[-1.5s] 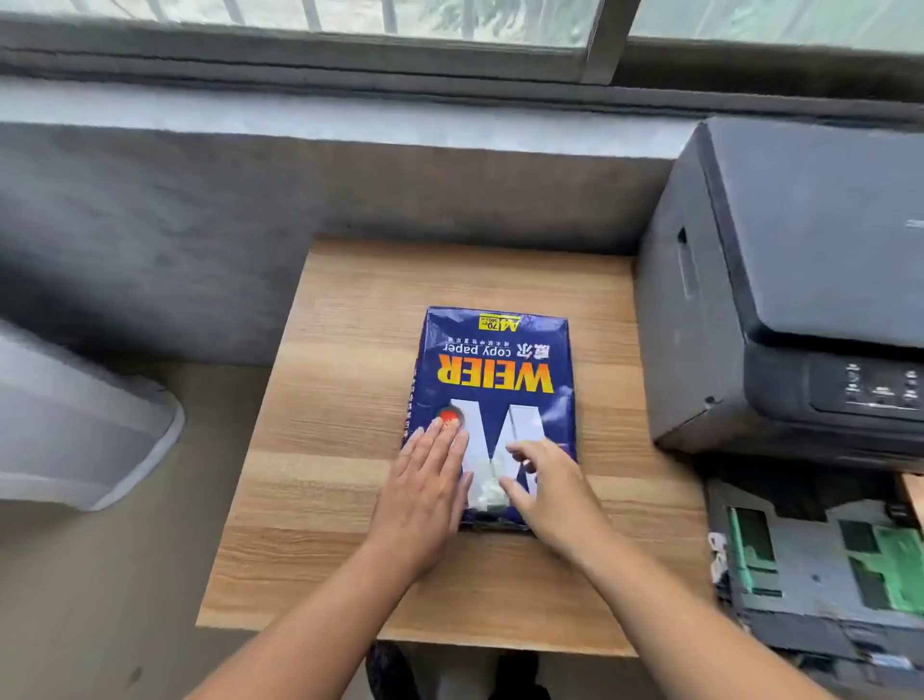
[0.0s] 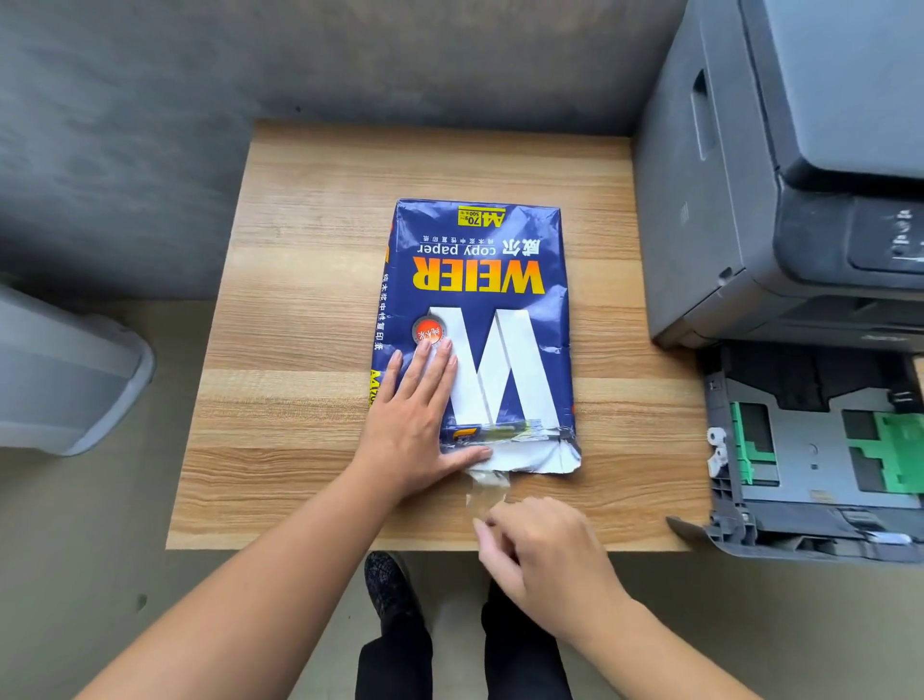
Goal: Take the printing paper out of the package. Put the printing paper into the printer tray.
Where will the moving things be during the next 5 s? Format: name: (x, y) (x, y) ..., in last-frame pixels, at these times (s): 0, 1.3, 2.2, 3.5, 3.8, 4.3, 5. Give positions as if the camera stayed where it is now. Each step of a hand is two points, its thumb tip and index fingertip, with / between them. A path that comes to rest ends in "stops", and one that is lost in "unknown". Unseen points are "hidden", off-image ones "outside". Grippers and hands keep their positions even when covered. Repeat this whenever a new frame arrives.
blue copy paper package: (476, 335) (473, 327) (467, 352) stops
stack of white printing paper: hidden (508, 445) (475, 489) (846, 698) outside (903, 513) (884, 482)
left hand: (490, 447)/(451, 353) (453, 410)/(431, 352) (399, 460)/(368, 416) (738, 680)/(675, 591) (919, 528)/(846, 452) (838, 503)/(785, 450) (810, 477)/(759, 436)
right hand: (485, 522)/(505, 543) (543, 458)/(552, 428) (532, 474)/(554, 422) outside outside outside outside

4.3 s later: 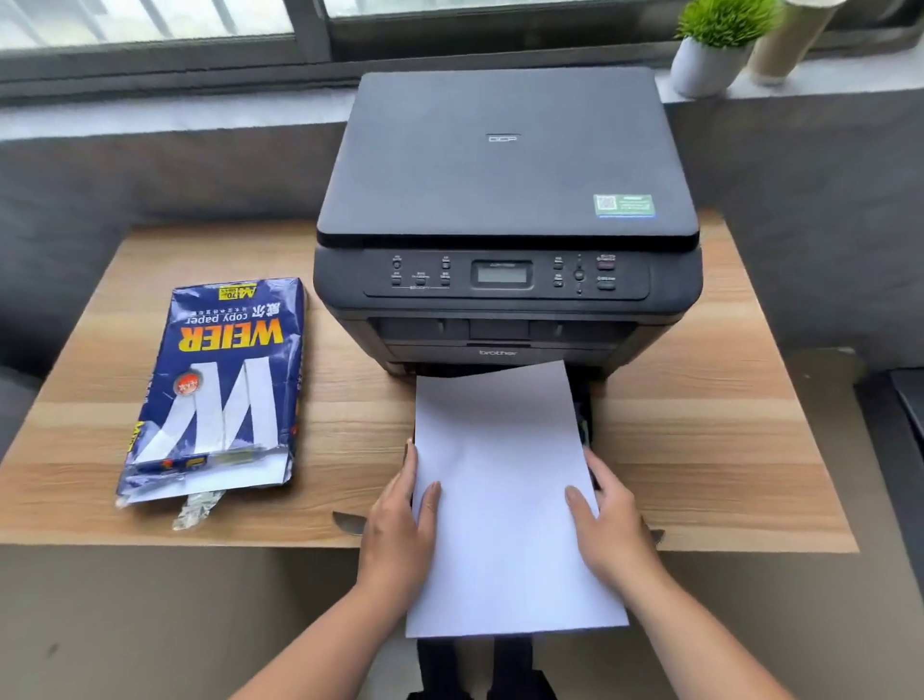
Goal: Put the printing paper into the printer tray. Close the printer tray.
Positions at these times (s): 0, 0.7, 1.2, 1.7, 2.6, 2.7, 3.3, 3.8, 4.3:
stack of white printing paper: (505, 498) (511, 475) (500, 436) stops
black printer paper tray: (582, 426) (582, 426) (582, 426) (582, 426) (508, 468) (508, 468) (506, 469) stops
left hand: (436, 487)/(409, 445) (442, 470)/(423, 440) (429, 476)/(418, 445) (428, 483)/(428, 470) (429, 483)/(419, 450) (425, 487)/(422, 452) (424, 490)/(421, 455) (427, 484)/(427, 449) (448, 620)/(447, 588)
right hand: (572, 487)/(581, 446) (570, 467)/(578, 456) (556, 415)/(581, 419) (546, 424)/(574, 399) (590, 477)/(593, 469) (588, 478)/(593, 467) (580, 465)/(595, 467) (584, 464)/(585, 469) (555, 622)/(546, 590)

